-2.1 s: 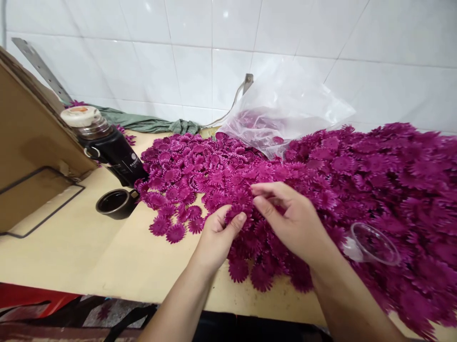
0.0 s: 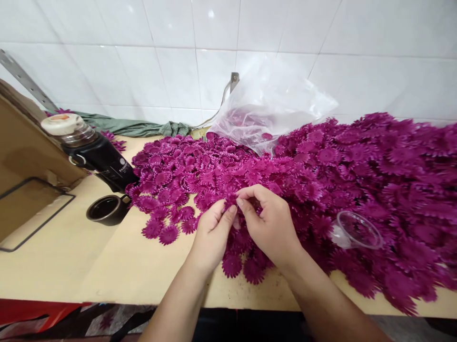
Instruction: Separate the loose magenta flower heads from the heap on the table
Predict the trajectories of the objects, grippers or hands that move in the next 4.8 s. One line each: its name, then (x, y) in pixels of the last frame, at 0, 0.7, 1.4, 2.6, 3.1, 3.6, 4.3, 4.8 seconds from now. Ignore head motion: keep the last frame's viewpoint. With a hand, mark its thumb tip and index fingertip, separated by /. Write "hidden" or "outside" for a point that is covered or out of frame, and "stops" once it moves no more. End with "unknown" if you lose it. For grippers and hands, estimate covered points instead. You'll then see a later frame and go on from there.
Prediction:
stack of magenta flower heads: (233, 202) (237, 209) (237, 220) (242, 225) (233, 216) (233, 225) (236, 212) (238, 217)
left hand: (242, 206)/(238, 223) (246, 209)/(240, 215) (248, 209)/(240, 228) (246, 222)/(240, 226) (233, 204)/(225, 227) (241, 219)/(235, 225) (242, 205)/(231, 226) (241, 214)/(234, 224)
right hand: (243, 199)/(237, 203) (233, 215)/(229, 207) (255, 199)/(253, 205) (268, 181)/(263, 183) (234, 223)/(229, 219) (286, 161)/(286, 156) (240, 210)/(239, 213) (264, 185)/(260, 174)

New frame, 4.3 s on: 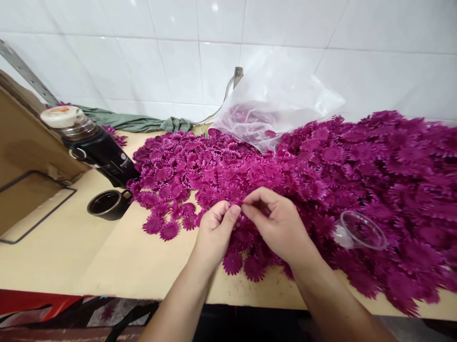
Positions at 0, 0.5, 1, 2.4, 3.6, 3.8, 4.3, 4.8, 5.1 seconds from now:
stack of magenta flower heads: (239, 209) (241, 214) (242, 208) (232, 226) (228, 234) (225, 221) (237, 219) (227, 221) (228, 220)
left hand: (245, 203)/(234, 223) (244, 211)/(237, 222) (248, 210)/(237, 227) (241, 218)/(239, 221) (220, 223)/(213, 243) (221, 218)/(218, 230) (237, 220)/(235, 226) (239, 216)/(227, 234) (228, 211)/(228, 227)
right hand: (243, 207)/(242, 211) (268, 182)/(264, 171) (247, 204)/(246, 208) (275, 179)/(276, 164) (300, 166)/(298, 171) (281, 175)/(277, 162) (238, 225)/(228, 213) (230, 226)/(231, 222) (233, 222)/(231, 219)

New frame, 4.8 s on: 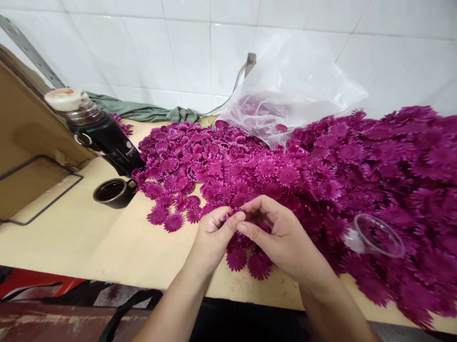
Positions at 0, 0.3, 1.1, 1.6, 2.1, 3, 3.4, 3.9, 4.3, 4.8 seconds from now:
stack of magenta flower heads: (234, 217) (235, 216) (232, 208) (231, 204) (225, 219) (256, 211) (288, 186) (316, 146) (329, 134) (266, 124)
left hand: (247, 212)/(233, 231) (236, 207)/(234, 223) (237, 213)/(241, 214) (241, 210)/(225, 225) (241, 211)/(224, 235) (250, 198)/(257, 197) (284, 197)/(287, 181) (327, 151)/(322, 151) (336, 141)/(322, 146) (266, 118)/(259, 124)
right hand: (237, 222)/(239, 218) (240, 218)/(238, 215) (239, 215)/(236, 202) (234, 217)/(235, 198) (288, 178)/(288, 177) (259, 214)/(259, 216) (293, 180)/(295, 195) (327, 128)/(341, 159) (347, 119)/(344, 148) (416, 105)/(410, 127)

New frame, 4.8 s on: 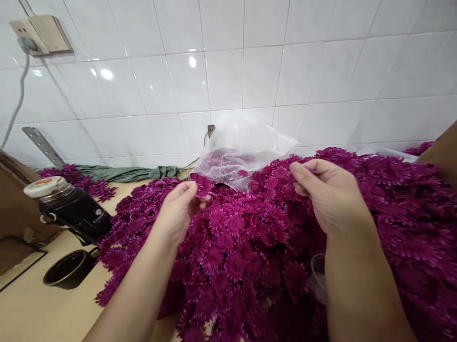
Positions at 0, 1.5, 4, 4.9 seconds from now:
stack of magenta flower heads: (202, 185) (231, 204) (141, 240) hidden
left hand: (200, 182)/(196, 186) (239, 195)/(220, 207) (145, 237)/(142, 240) (139, 209)/(134, 222)
right hand: (285, 166)/(294, 179) (229, 202)/(233, 206) (253, 192)/(256, 192) (234, 202)/(238, 205)

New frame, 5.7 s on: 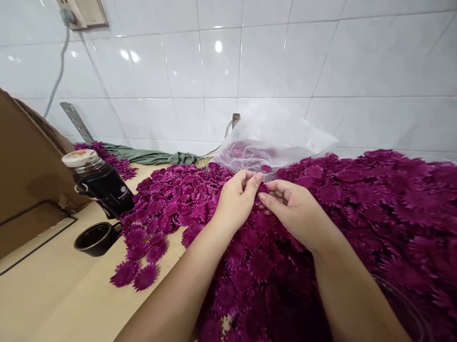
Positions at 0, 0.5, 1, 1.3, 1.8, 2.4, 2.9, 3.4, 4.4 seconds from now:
stack of magenta flower heads: (260, 190) (259, 187) (264, 184) (267, 188) (255, 181) (260, 181) (268, 189) (211, 164) (252, 181)
left hand: (261, 176)/(261, 185) (254, 184)/(257, 193) (261, 185)/(265, 179) (268, 193)/(275, 184) (253, 176)/(251, 180) (262, 180)/(255, 185) (268, 187)/(272, 181) (214, 153)/(215, 161) (249, 172)/(252, 180)
right hand: (256, 193)/(252, 193) (261, 186)/(261, 188) (267, 184)/(265, 186) (272, 178)/(274, 195) (259, 190)/(261, 194) (278, 183)/(274, 183) (272, 182)/(284, 201) (270, 192)/(279, 207) (254, 191)/(258, 198)

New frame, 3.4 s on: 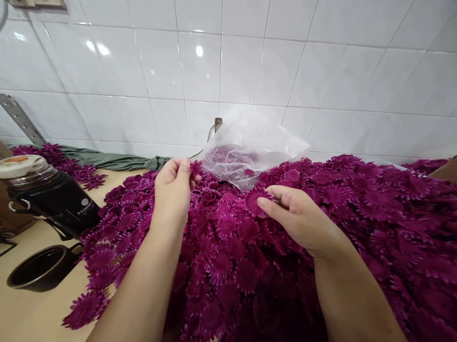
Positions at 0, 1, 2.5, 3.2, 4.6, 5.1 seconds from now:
stack of magenta flower heads: (194, 171) (237, 188) (250, 192) (241, 181) (245, 185) (258, 197)
left hand: (196, 159)/(198, 167) (234, 178)/(237, 186) (250, 197)/(249, 187) (237, 181)/(234, 190) (239, 183)/(236, 189) (250, 190)/(245, 199)
right hand: (255, 198)/(265, 213) (239, 198)/(244, 205) (249, 192)/(257, 206) (282, 206)/(279, 204) unknown

